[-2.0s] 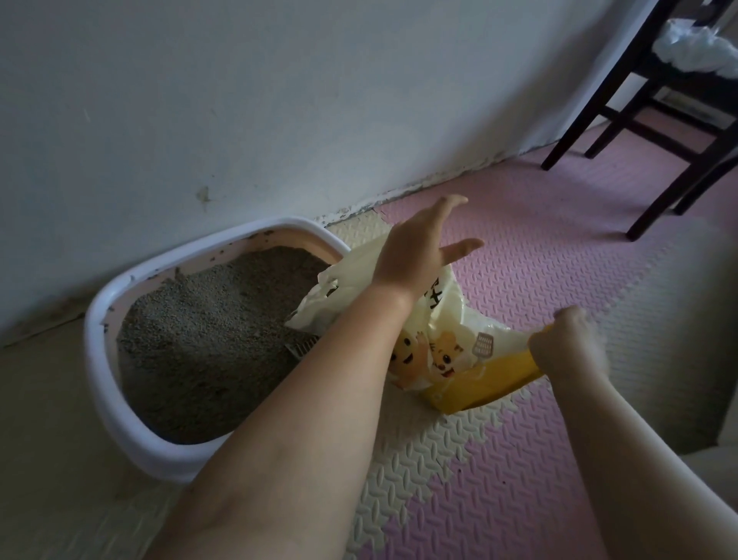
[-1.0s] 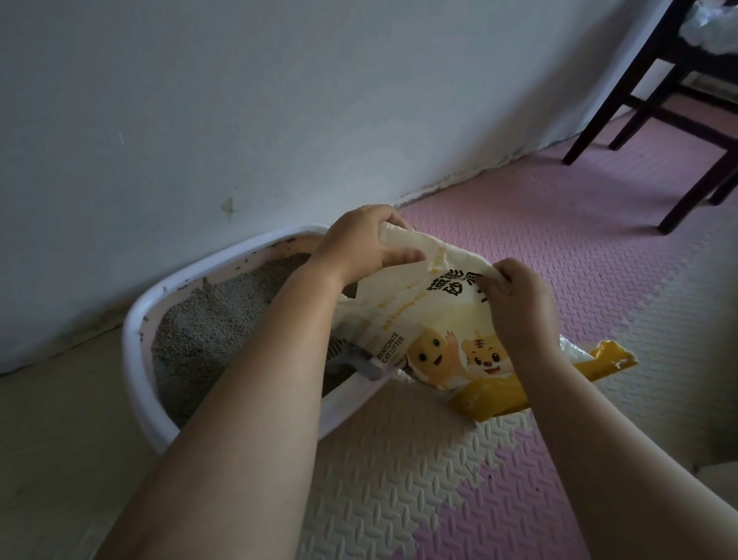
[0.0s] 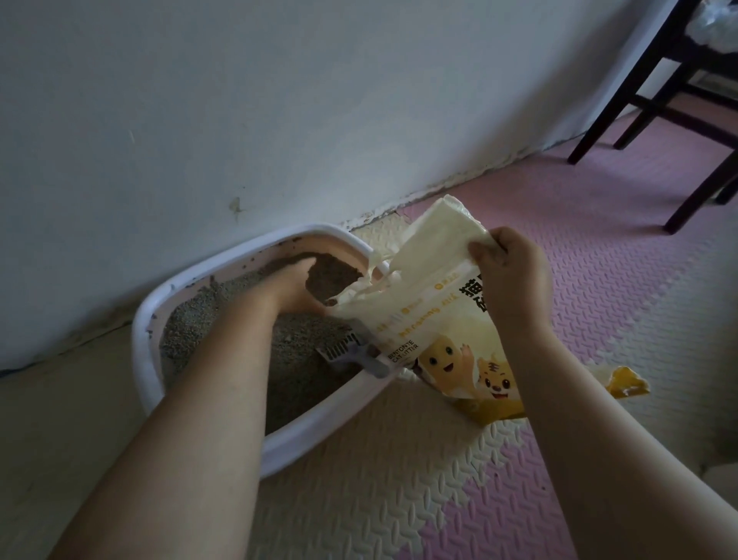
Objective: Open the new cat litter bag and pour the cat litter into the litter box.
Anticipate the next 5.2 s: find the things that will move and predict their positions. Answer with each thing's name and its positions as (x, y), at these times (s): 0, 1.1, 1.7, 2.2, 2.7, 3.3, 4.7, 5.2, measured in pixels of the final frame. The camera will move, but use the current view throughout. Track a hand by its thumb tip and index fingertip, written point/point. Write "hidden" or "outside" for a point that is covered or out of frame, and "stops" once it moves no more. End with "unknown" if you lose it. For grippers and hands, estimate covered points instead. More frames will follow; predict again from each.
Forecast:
yellow and cream cat litter bag: (444, 314) (503, 326) (584, 346) (647, 366) (676, 383) (696, 358) hidden hidden
left hand: (333, 318)/(318, 263) (404, 292)/(403, 281) (501, 267)/(489, 257) (603, 259)/(588, 251) (670, 264)/(651, 262) (655, 281)/(647, 286) unknown
right hand: (475, 240)/(470, 252) (568, 257)/(561, 267) (699, 285)/(694, 292) outside outside outside unknown

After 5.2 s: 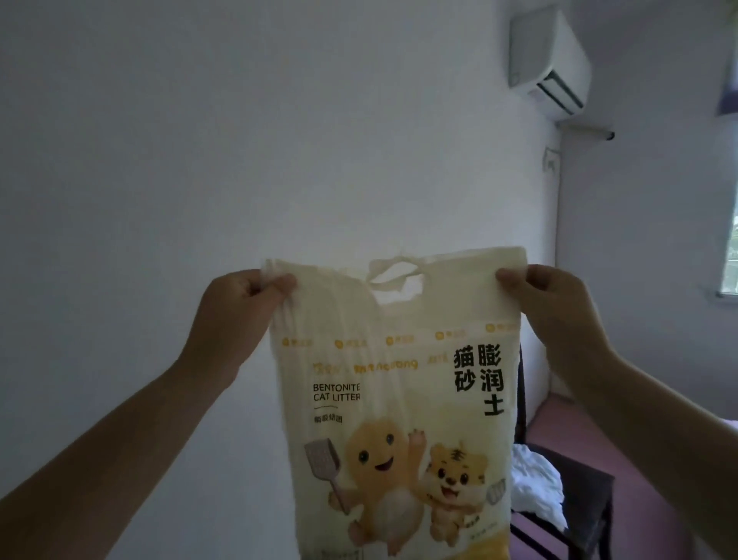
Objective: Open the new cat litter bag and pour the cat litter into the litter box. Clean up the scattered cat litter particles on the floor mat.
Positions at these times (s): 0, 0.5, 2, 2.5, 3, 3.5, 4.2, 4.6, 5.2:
yellow and cream cat litter bag: (400, 416) (470, 349) (468, 432) (466, 505) (463, 541) (462, 495) hidden hidden hidden
left hand: (293, 274)/(296, 296) (393, 270)/(387, 287) (435, 436)/(434, 449) (439, 518)/(439, 527) (437, 557)/outside (446, 492)/(435, 488) (440, 296)/(406, 276) (439, 372)/(380, 351) outside
right hand: (499, 268)/(493, 277) (519, 263)/(516, 272) (480, 407)/(485, 408) (475, 472)/(477, 476) (477, 506)/(478, 509) (456, 470)/(453, 473) (436, 284)/(414, 269) (427, 363)/(371, 328) outside

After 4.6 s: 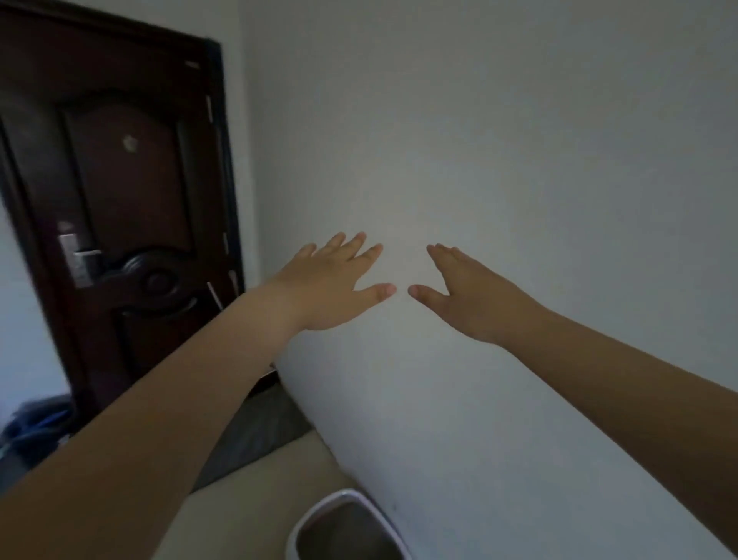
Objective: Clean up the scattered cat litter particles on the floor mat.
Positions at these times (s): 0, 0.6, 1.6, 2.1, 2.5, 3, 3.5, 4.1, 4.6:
left hand: (392, 285)/(382, 239) (236, 298)/(227, 269) (104, 247)/(101, 234) (97, 228)/(100, 217) (85, 216)/(89, 206) (136, 212)/(151, 202) (187, 227)/(206, 215) (256, 278)/(271, 266) (284, 365)/(295, 354)
right hand: (407, 281)/(428, 237) (265, 287)/(274, 259) (140, 249)/(150, 229) (121, 229)/(133, 213) (105, 217)/(118, 204) (151, 219)/(170, 207) (199, 233)/(221, 220) (263, 278)/(284, 269) (291, 368)/(310, 363)

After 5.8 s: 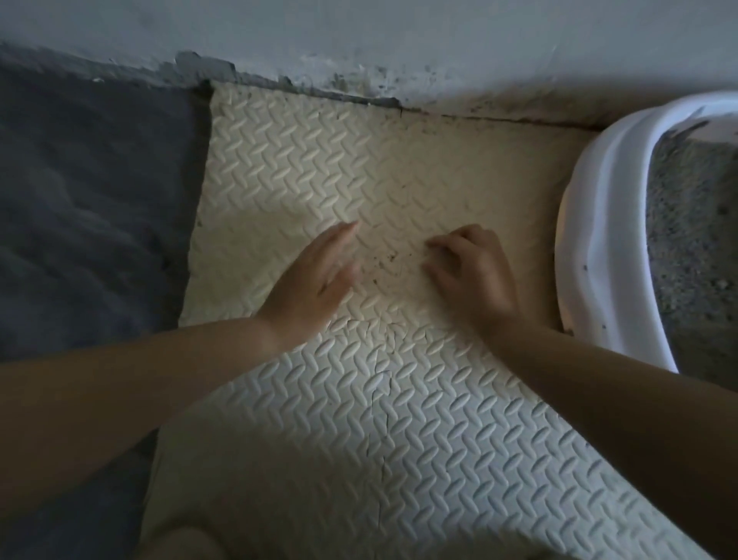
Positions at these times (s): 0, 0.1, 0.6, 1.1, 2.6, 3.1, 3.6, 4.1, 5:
small bunch of cat litter granules: (385, 264) (385, 264) (385, 264) (385, 264) (335, 247) (335, 247) (348, 248) (343, 242) (334, 248)
left hand: (358, 258)/(359, 226) (326, 219)/(358, 226) (310, 190)/(362, 201) (306, 185)/(366, 193) (317, 197)/(382, 205) (314, 194)/(379, 202) (332, 191)/(400, 198) (325, 190)/(390, 194) (315, 195)/(382, 201)
right hand: (426, 258)/(430, 240) (427, 258)/(427, 246) (424, 250)/(426, 250) (419, 254)/(419, 256) (387, 256)/(394, 248) (397, 252)/(400, 256) (340, 252)/(343, 252) (368, 268)/(370, 253) (361, 263)/(361, 264)

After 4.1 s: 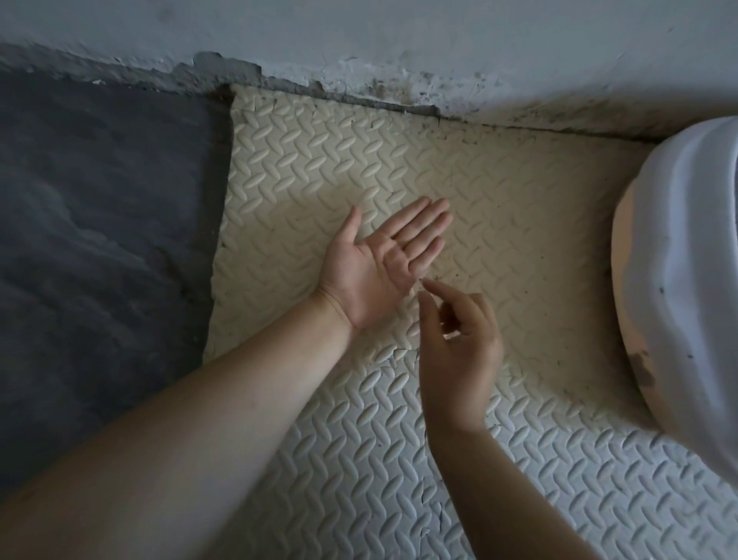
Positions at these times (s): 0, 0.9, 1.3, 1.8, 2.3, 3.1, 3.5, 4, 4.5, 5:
small bunch of cat litter granules: (384, 262) (373, 269) (381, 273) (382, 272) (356, 262) (368, 269) (375, 274) (351, 265) (347, 268) (367, 276)
left hand: (364, 206)/(436, 209) (353, 211)/(428, 217) (363, 209)/(440, 216) (367, 209)/(445, 219) (335, 205)/(408, 206) (349, 210)/(422, 214) (356, 212)/(430, 217) (333, 206)/(405, 207) (331, 210)/(403, 215) (354, 213)/(427, 218)
right hand: (423, 294)/(425, 277) (412, 288)/(411, 289) (371, 289)/(378, 287) (390, 286)/(389, 275) (432, 276)/(436, 268) (391, 271)/(391, 275) (369, 289)/(371, 285) (426, 293)/(434, 277) (425, 281)/(423, 279) (374, 291)/(369, 287)

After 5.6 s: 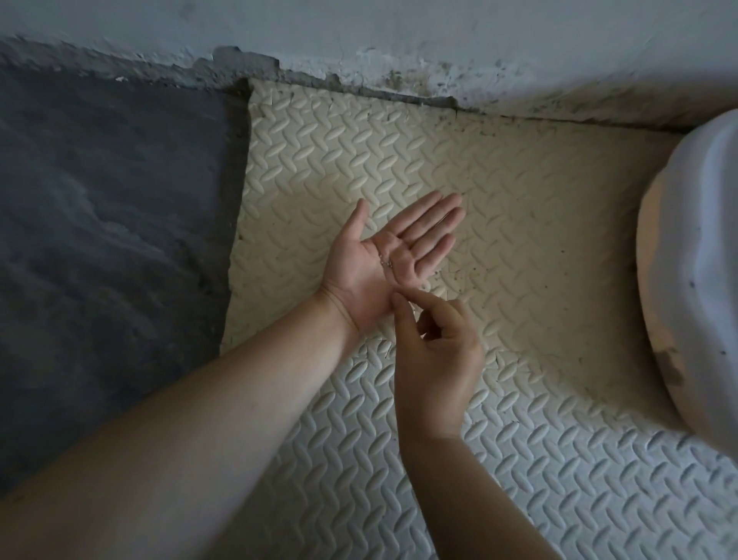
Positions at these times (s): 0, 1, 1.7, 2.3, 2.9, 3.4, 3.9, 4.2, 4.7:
small bunch of cat litter granules: (386, 263) (365, 262) (384, 259) (369, 258) (396, 265) (373, 250) (346, 254) (345, 256) (383, 269)
left hand: (374, 200)/(449, 208) (349, 202)/(423, 206) (375, 202)/(448, 203) (356, 201)/(431, 205) (381, 200)/(457, 207) (363, 194)/(442, 202) (331, 194)/(412, 200) (328, 193)/(411, 199) (366, 196)/(449, 207)
right hand: (395, 295)/(397, 286) (434, 264)/(431, 267) (440, 291)/(449, 269) (475, 262)/(476, 259) (393, 282)/(394, 270) (454, 312)/(452, 302) (441, 293)/(446, 289) (441, 294)/(439, 294) (386, 291)/(384, 283)

